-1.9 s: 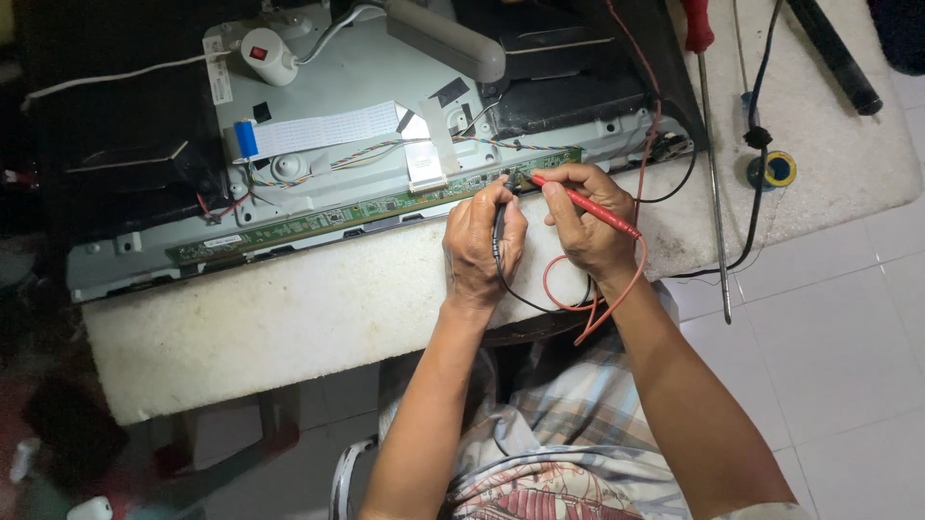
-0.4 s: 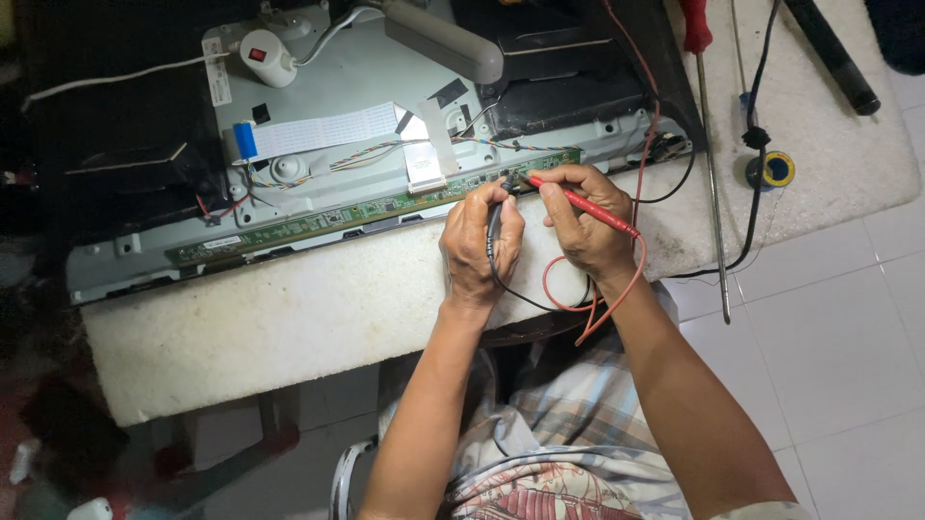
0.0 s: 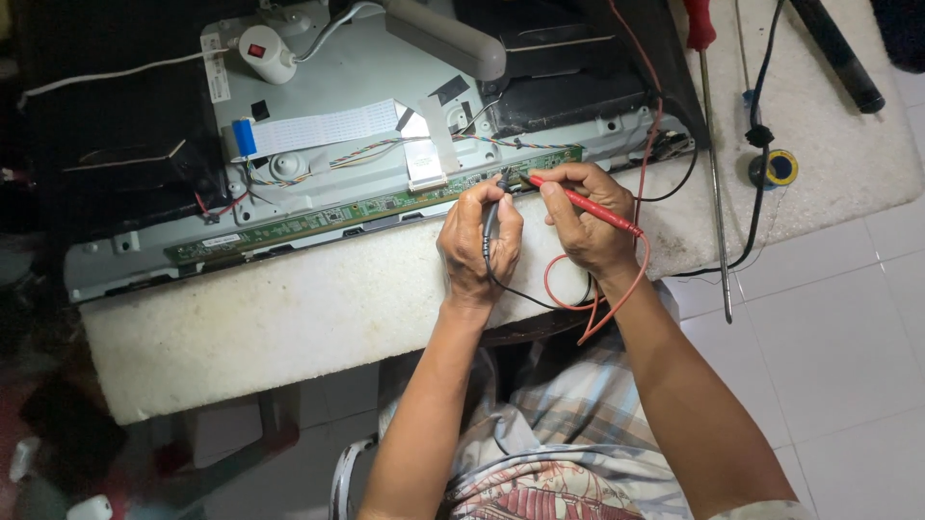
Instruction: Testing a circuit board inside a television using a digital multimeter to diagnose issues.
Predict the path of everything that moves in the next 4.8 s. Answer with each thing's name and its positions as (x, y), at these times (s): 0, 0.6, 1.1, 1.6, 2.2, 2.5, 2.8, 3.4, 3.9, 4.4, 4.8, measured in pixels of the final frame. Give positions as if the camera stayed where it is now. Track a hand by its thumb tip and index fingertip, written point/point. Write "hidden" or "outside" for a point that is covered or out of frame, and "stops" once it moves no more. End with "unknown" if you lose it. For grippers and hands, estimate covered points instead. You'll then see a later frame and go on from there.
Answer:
black multimeter probe: (491, 220) (492, 219) (491, 219) (482, 219) (484, 213) (485, 212) (489, 213) (461, 211) stops
left hand: (503, 198)/(501, 198) (506, 195)/(502, 197) (504, 196)/(500, 197) (495, 192)/(491, 182) (508, 190)/(503, 182) (509, 189)/(504, 181) (512, 190)/(505, 182) (477, 187)/(475, 179) (474, 189)/(477, 185) stops

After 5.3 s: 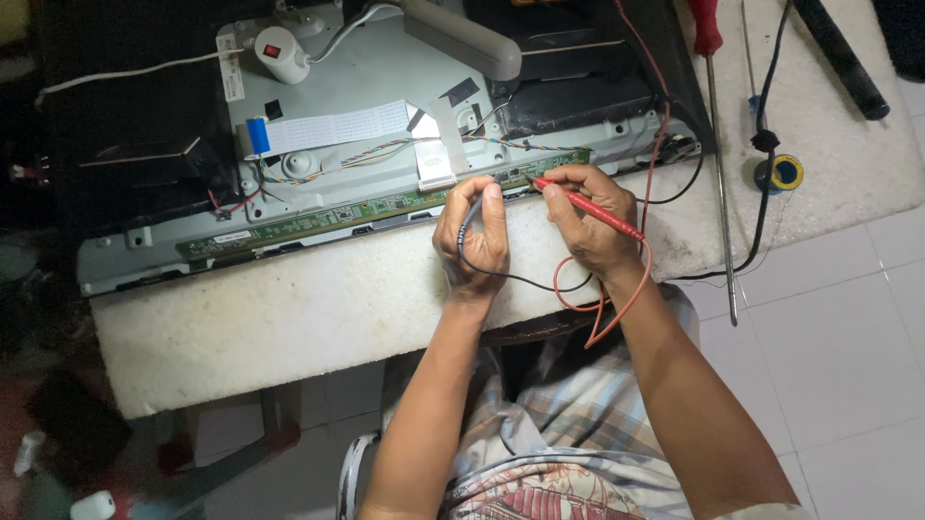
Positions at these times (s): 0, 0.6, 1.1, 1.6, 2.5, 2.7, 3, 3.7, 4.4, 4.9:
red multimeter probe: (590, 208) (578, 226) (574, 235) (572, 234) (562, 235) stops
right hand: (547, 187)/(546, 175) (542, 197)/(539, 188) (531, 201)/(534, 199) (530, 209)/(536, 207) (528, 210)/(530, 213) stops

